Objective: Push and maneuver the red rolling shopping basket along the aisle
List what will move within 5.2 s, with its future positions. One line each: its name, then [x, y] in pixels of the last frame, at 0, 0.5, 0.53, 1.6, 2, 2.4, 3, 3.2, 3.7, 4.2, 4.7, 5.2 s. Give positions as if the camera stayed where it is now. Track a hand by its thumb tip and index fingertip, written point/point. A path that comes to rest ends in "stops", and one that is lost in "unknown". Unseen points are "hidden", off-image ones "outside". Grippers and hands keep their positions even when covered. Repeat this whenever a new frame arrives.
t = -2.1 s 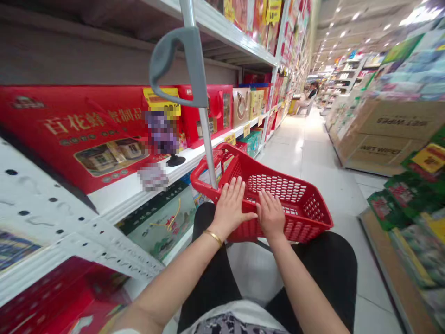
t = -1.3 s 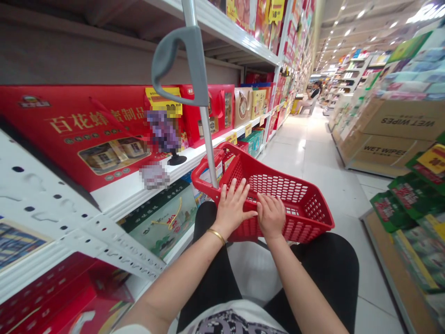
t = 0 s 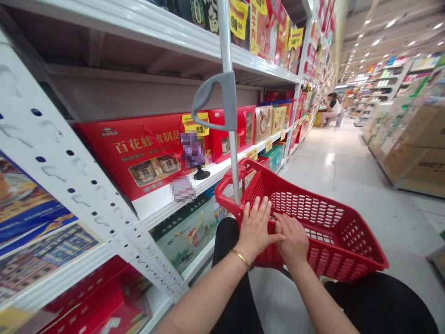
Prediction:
red rolling shopping basket: [299, 223] [301, 221] [301, 220] [303, 222] [302, 223] [296, 218] [295, 219] [294, 218] [294, 217] [293, 216] stops
left hand: [285, 235]/[272, 204] [287, 236]/[272, 204] [287, 235]/[272, 204] [287, 236]/[272, 204] [287, 235]/[271, 203] [289, 236]/[272, 203] [286, 233]/[272, 203] [286, 232]/[271, 203] [286, 233]/[272, 203] [309, 245]/[293, 215] stops
right hand: [281, 225]/[278, 215] [321, 239]/[318, 231] [313, 236]/[311, 229] [297, 233]/[295, 221] [280, 224]/[279, 213] [310, 234]/[311, 221] [311, 237]/[312, 225] [304, 232]/[304, 221] [327, 239]/[325, 230] [301, 234]/[297, 226] [352, 249]/[342, 240] [313, 242]/[318, 232]

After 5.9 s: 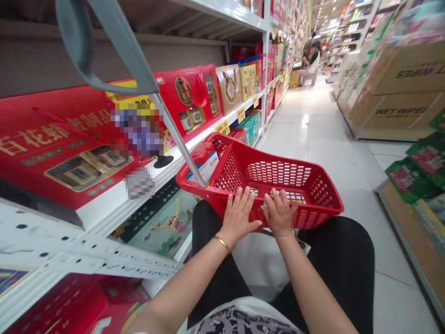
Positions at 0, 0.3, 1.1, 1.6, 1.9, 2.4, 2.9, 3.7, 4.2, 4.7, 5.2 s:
red rolling shopping basket: [262, 185] [259, 184] [256, 185] [258, 186] [258, 188] [257, 188] [259, 186] [257, 188] [258, 187] [259, 188] [251, 195]
left hand: [264, 224]/[253, 194] [247, 211]/[240, 187] [249, 203]/[236, 177] stops
right hand: [260, 205]/[262, 196] [235, 203]/[232, 193] [247, 196]/[246, 182] [285, 200]/[287, 187] [237, 196]/[234, 182] [260, 198]/[259, 185] [276, 201]/[278, 188] [259, 201]/[257, 190] [280, 206]/[277, 198] [269, 208]/[262, 197] [264, 195]/[272, 177]

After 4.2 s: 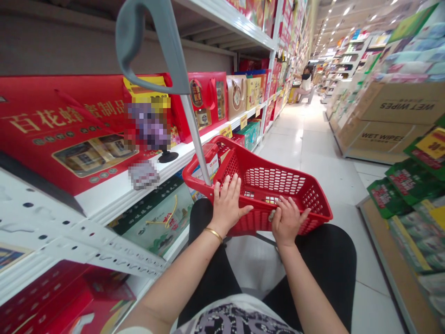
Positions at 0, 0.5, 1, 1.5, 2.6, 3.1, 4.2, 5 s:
red rolling shopping basket: [260, 189] [262, 190] [259, 193] [259, 193] [270, 183] [260, 184] [279, 195] [270, 198]
crumpled stained wipe: hidden hidden [256, 207] [237, 216] hidden hidden [277, 214] [233, 207]
left hand: [253, 204]/[241, 180] [252, 205]/[241, 180] [261, 219]/[253, 183] [236, 207]/[234, 186] [233, 195]/[241, 175] [220, 178]/[221, 156] [286, 208]/[286, 211] [220, 173]/[225, 163]
right hand: [278, 209]/[276, 202] [267, 210]/[262, 200] [269, 196]/[276, 180] [266, 217]/[257, 187] [265, 195]/[263, 199] [231, 182]/[239, 155] [288, 249]/[296, 181] [238, 234]/[236, 194]

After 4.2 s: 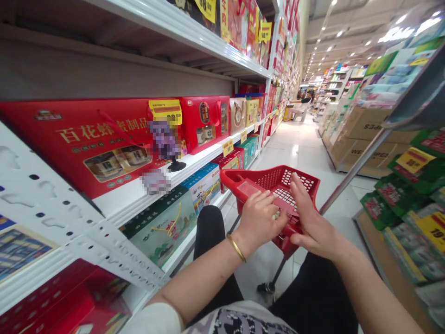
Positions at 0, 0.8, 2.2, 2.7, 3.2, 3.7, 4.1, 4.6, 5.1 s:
red rolling shopping basket: [277, 199] [269, 201] [269, 201] [269, 201] [269, 201] [275, 201] [273, 197] [267, 193] [253, 198]
crumpled stained wipe: [276, 214] [240, 206] [229, 256] [234, 245] [230, 242] [268, 216] [293, 241] [262, 232] hidden
left hand: [283, 209]/[283, 212] [230, 178]/[233, 170] [223, 239]/[227, 235] [231, 245]/[230, 238] [235, 243]/[228, 226] [242, 179]/[248, 168] [267, 187]/[267, 172] [238, 175]/[237, 162] [232, 191]/[215, 170]
right hand: [285, 240]/[290, 185] [245, 228]/[243, 195] [239, 248]/[233, 250] [234, 247]/[233, 236] [214, 269]/[224, 214] [262, 209]/[258, 187] [289, 227]/[285, 210] [254, 223]/[252, 208] [238, 214]/[239, 195]

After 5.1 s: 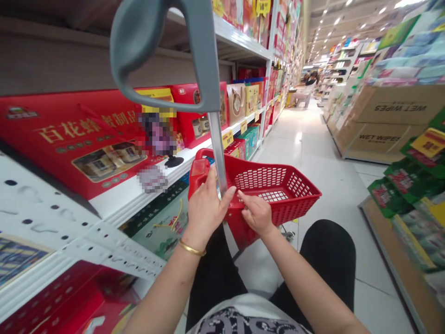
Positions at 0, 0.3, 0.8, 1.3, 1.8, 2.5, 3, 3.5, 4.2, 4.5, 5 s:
red rolling shopping basket: [254, 193] [253, 194] [256, 191] [258, 192] [257, 191] [256, 192] [257, 192] [264, 190] stops
left hand: [232, 187]/[212, 166] [226, 189]/[206, 166] [223, 185]/[204, 164] [265, 216]/[263, 185] [254, 206]/[243, 179] [249, 206]/[241, 183] [242, 200]/[237, 182] [250, 199]/[238, 178] [245, 186]/[238, 174] [244, 185]/[238, 174] [243, 182]/[236, 166]
right hand: [239, 210]/[239, 191] [248, 203]/[252, 187] [232, 207]/[227, 193] [238, 203]/[234, 193] [249, 201]/[250, 188] [245, 205]/[247, 190] [243, 202]/[246, 188] [251, 196]/[252, 186] [249, 199]/[245, 189] [248, 197]/[252, 186] [254, 199]/[251, 189]

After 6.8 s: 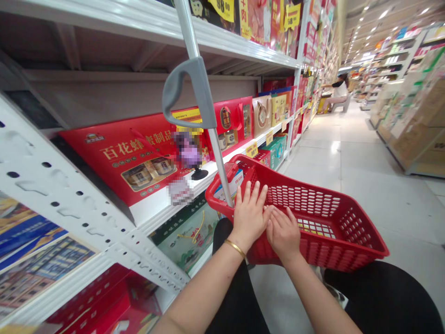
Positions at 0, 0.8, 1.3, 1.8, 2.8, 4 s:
red rolling shopping basket: [296, 215] [296, 216] [290, 212] [283, 209] stops
left hand: [271, 206]/[269, 186] [273, 206]/[269, 188] [272, 207]/[269, 188] [272, 206]/[269, 188] [279, 220]/[276, 200] unknown
right hand: [270, 220]/[265, 210] [282, 225]/[282, 213] [276, 222]/[274, 211] [273, 222]/[270, 211] [314, 231]/[314, 215] [292, 226]/[288, 217]

